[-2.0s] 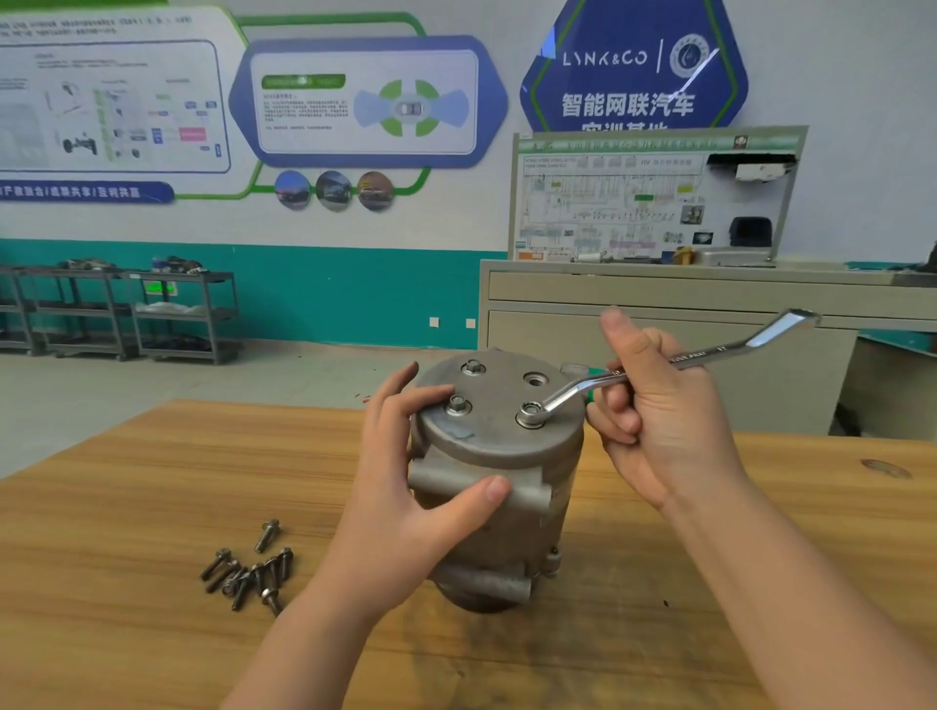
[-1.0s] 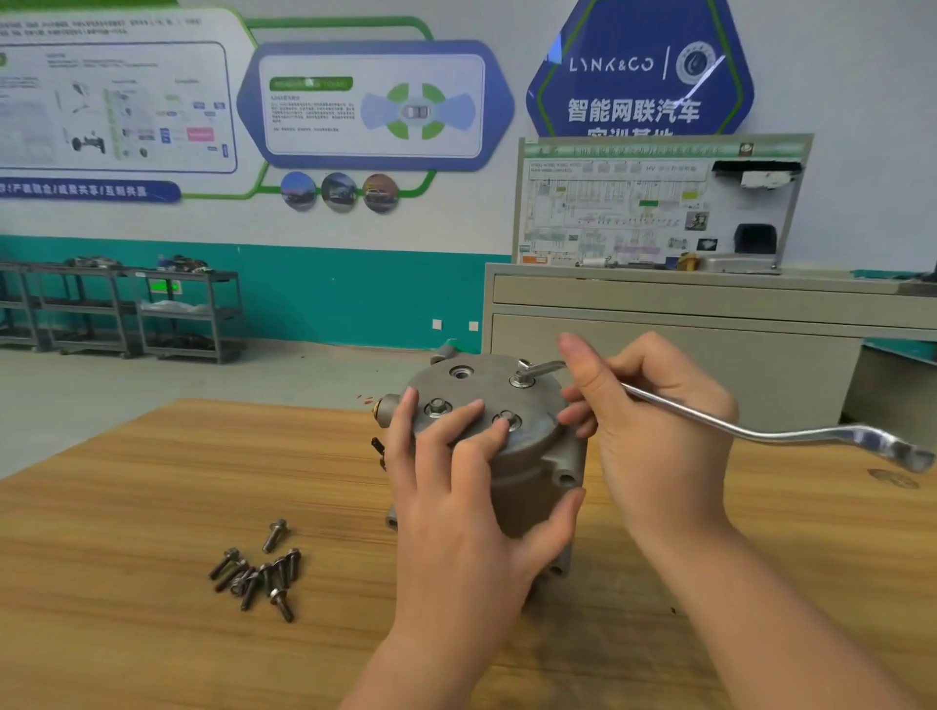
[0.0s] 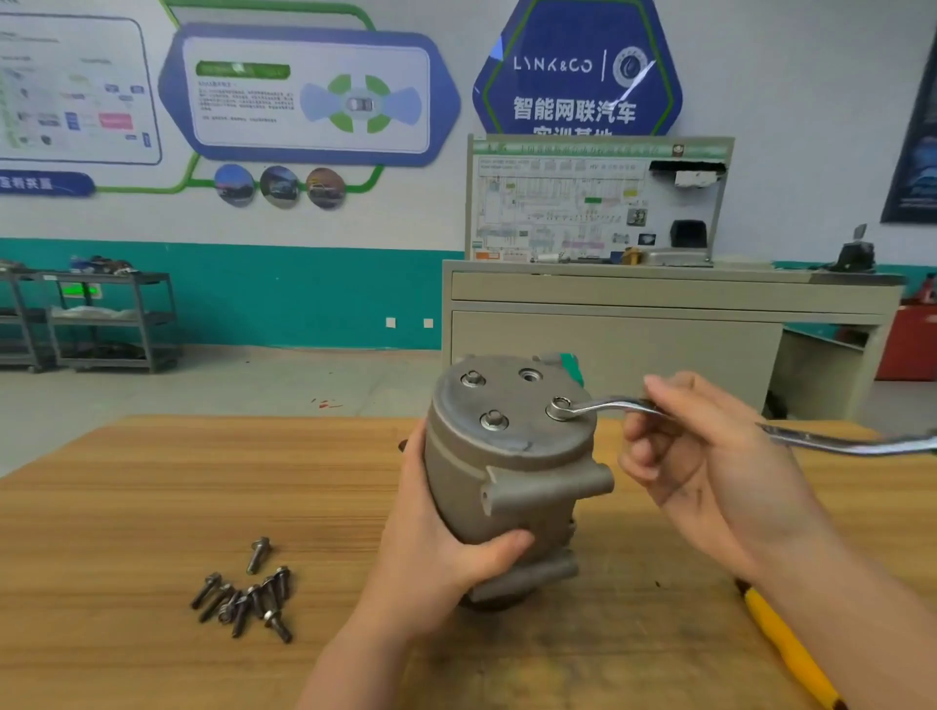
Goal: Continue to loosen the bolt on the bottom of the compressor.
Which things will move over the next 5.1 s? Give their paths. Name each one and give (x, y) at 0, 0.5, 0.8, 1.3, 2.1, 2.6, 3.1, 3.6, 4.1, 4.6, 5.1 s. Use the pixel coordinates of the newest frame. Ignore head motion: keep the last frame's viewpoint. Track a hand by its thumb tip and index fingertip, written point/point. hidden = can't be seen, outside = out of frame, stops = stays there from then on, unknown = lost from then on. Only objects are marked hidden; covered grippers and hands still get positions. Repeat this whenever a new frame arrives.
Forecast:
gray metal compressor: (504, 480) (528, 477) (526, 480) (510, 483) stops
silver offset ring wrench: (739, 429) (784, 417) (754, 445) (764, 495) (761, 442) (734, 400) (781, 384) (607, 494) (658, 361) (724, 379) (748, 443)
left hand: (541, 541)/(456, 408) (556, 567)/(461, 411) (554, 567)/(464, 413) (550, 562)/(454, 420) (545, 559)/(457, 419) (544, 558)/(461, 425) (547, 558)/(458, 417) stops
right hand: (645, 382)/(662, 409) (685, 347)/(735, 418) (652, 362)/(683, 435) (610, 411)/(665, 452) (622, 361)/(666, 426) (633, 366)/(661, 389) (634, 339)/(684, 393) (563, 391)/(605, 454) (631, 333)/(626, 358) (687, 334)/(698, 365) (626, 358)/(679, 437)

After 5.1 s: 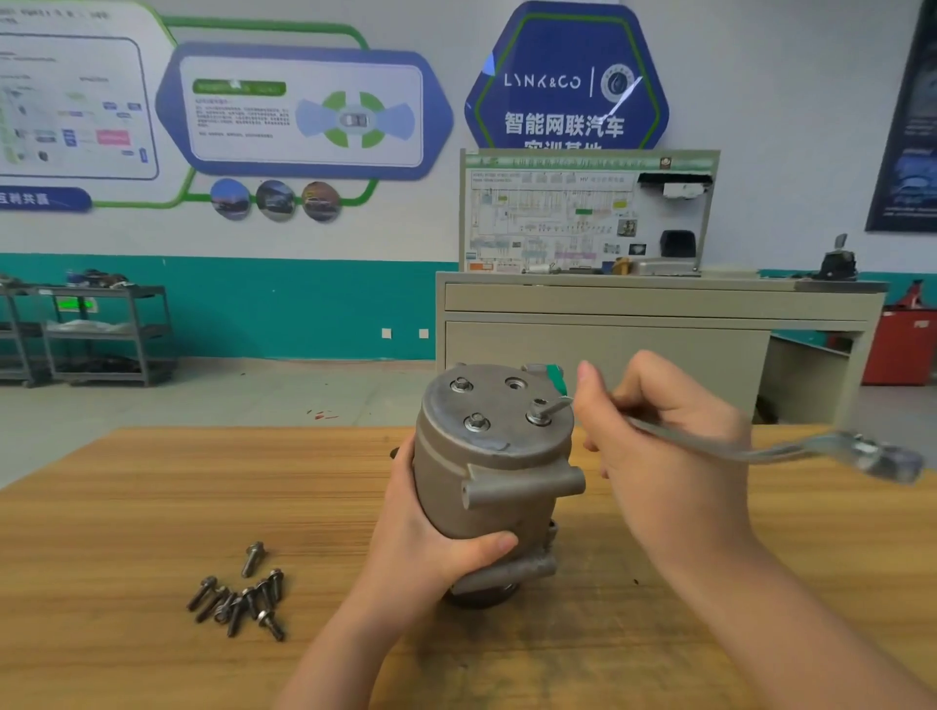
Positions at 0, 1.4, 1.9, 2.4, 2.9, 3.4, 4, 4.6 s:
silver offset ring wrench: (691, 441) (644, 328) (713, 406) (556, 470) (623, 367) (692, 365) (617, 452) (621, 363)
right hand: (585, 366)/(633, 436) (622, 287)/(630, 315) (606, 344)/(640, 418) (493, 368)/(537, 427) (619, 317)/(604, 347) (683, 338)/(657, 352) (543, 414)/(538, 410) (628, 341)/(614, 351)

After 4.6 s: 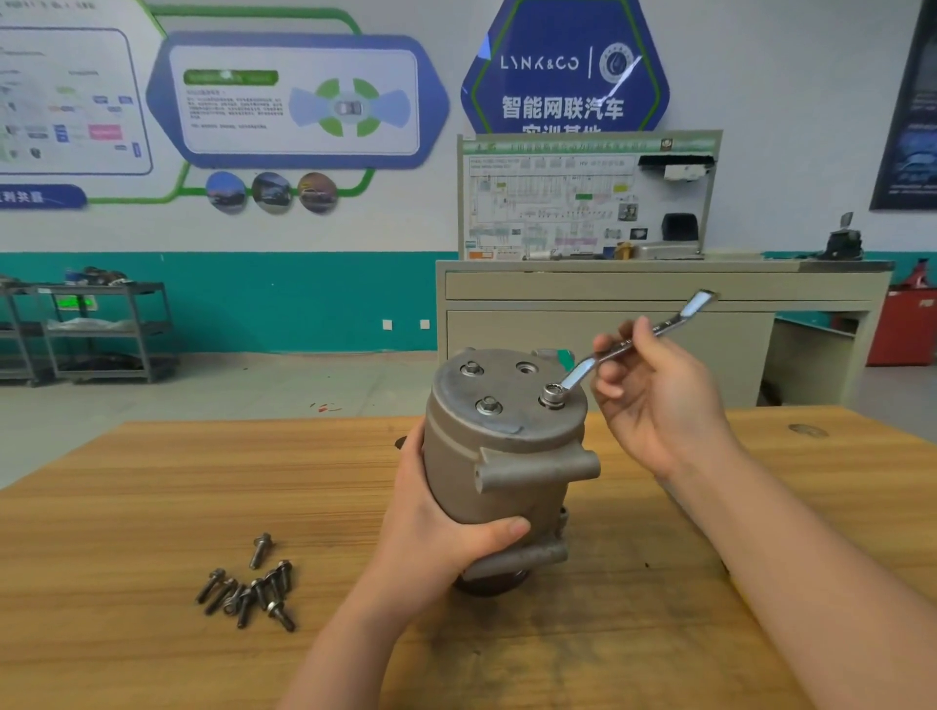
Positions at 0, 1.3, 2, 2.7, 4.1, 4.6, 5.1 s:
gray metal compressor: (504, 470) (521, 459) (517, 460) (513, 467) (502, 469) stops
silver offset ring wrench: (630, 344) (680, 335) (630, 414) (634, 350) (706, 483) (636, 333) (670, 345)
left hand: (536, 539)/(449, 411) (582, 524)/(445, 416) (603, 529)/(427, 414) (541, 529)/(461, 411) (534, 538)/(452, 420) stops
right hand: (636, 322)/(622, 331) (630, 329)/(619, 339) (598, 377)/(599, 368) (624, 333)/(622, 338) (634, 399)/(610, 404) (633, 315)/(624, 322) (663, 328)/(645, 340)

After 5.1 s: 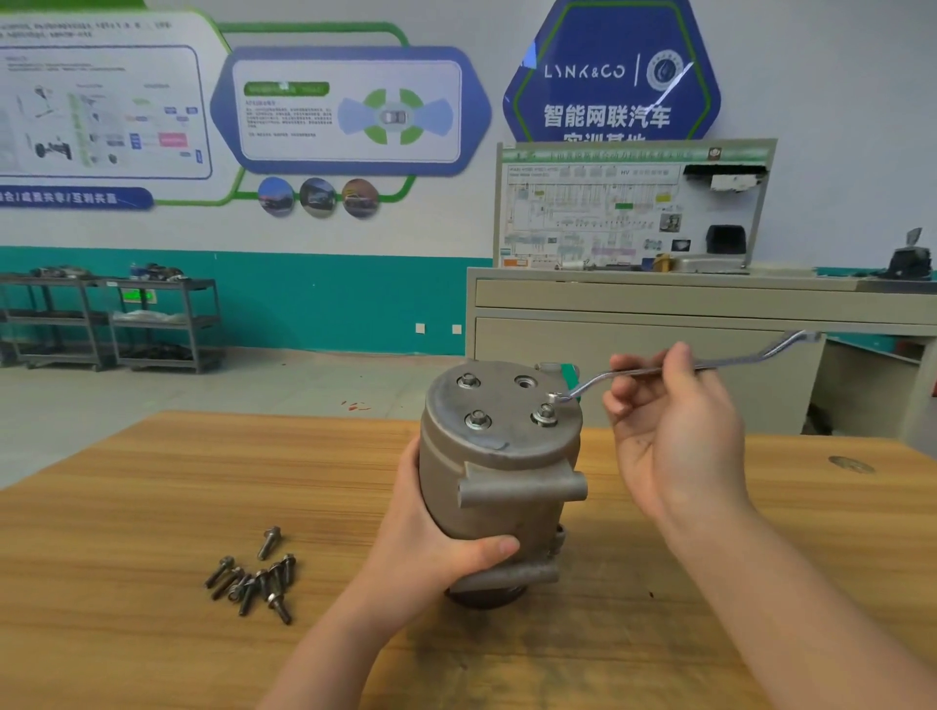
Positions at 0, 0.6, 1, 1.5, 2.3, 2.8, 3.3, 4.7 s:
silver offset ring wrench: (681, 366) (708, 384) (547, 522) (503, 482) (680, 346) (710, 356) (558, 537) (693, 340)
right hand: (675, 347)/(654, 359) (642, 353)/(628, 369) (514, 451)/(535, 431) (497, 437)/(519, 429) (672, 326)/(655, 333) (649, 332)/(625, 355) (520, 444)/(533, 444) (669, 327)/(654, 336)

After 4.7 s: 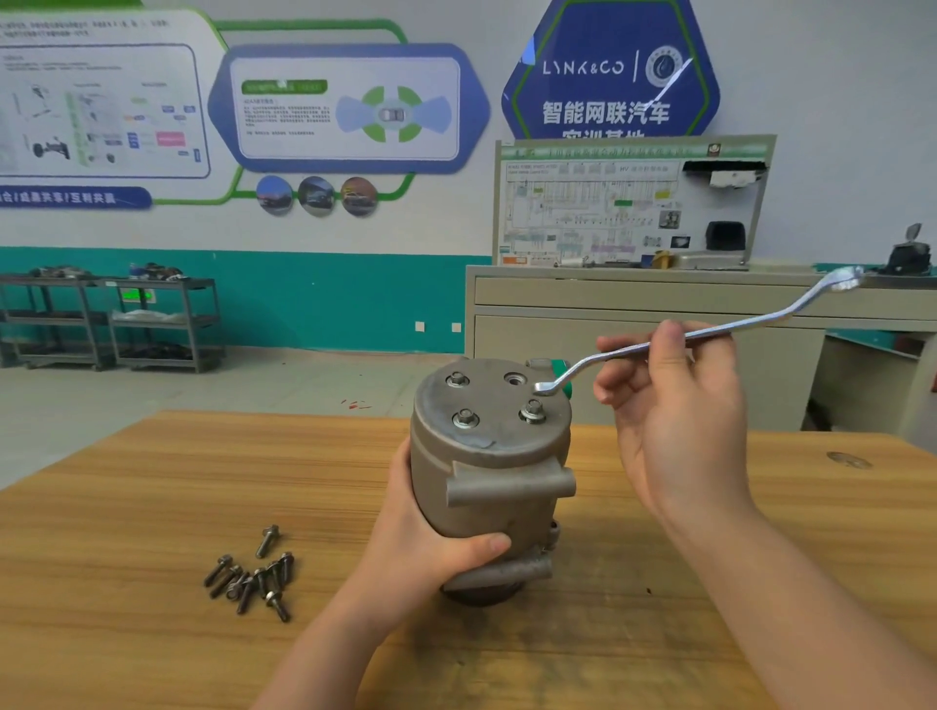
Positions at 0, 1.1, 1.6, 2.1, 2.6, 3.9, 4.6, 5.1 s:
silver offset ring wrench: (688, 337) (708, 436) (645, 490) (702, 465) (643, 337) (708, 414) (722, 323) (663, 389)
left hand: (510, 552)/(439, 429) (514, 550)/(439, 428) (516, 553)/(445, 431) (514, 553)/(439, 428) (510, 557)/(441, 430) (518, 555)/(443, 424) (522, 554)/(448, 430) (533, 553)/(454, 426)
right hand: (664, 324)/(649, 333) (645, 386)/(620, 388) (580, 412)/(560, 413) (671, 414)/(629, 414) (643, 327)/(631, 318) (673, 382)/(666, 387) (701, 298)/(678, 317) (586, 367)/(575, 372)

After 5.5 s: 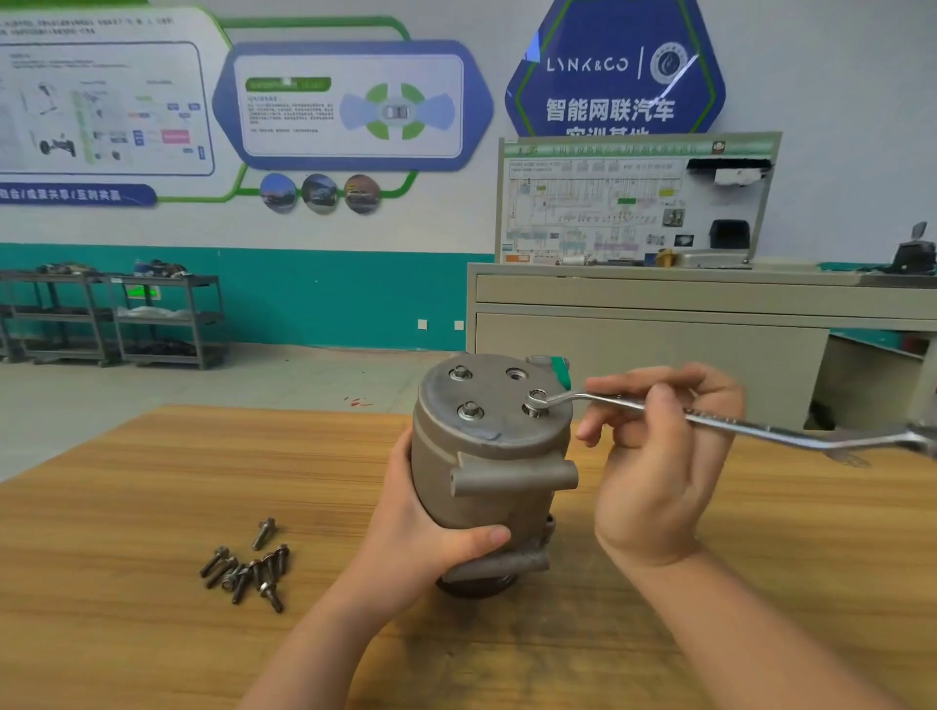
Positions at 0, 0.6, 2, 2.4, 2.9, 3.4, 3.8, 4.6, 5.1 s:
silver offset ring wrench: (710, 420) (670, 330) (654, 367) (674, 328) (713, 330) (597, 455) (697, 429) (691, 324) (689, 353)
right hand: (659, 382)/(662, 376) (665, 307)/(649, 321) (621, 352)/(628, 353) (656, 313)/(650, 316) (683, 299)/(673, 327) (532, 407)/(547, 395) (647, 402)/(654, 389) (659, 306)/(659, 319) (601, 338)/(606, 353)

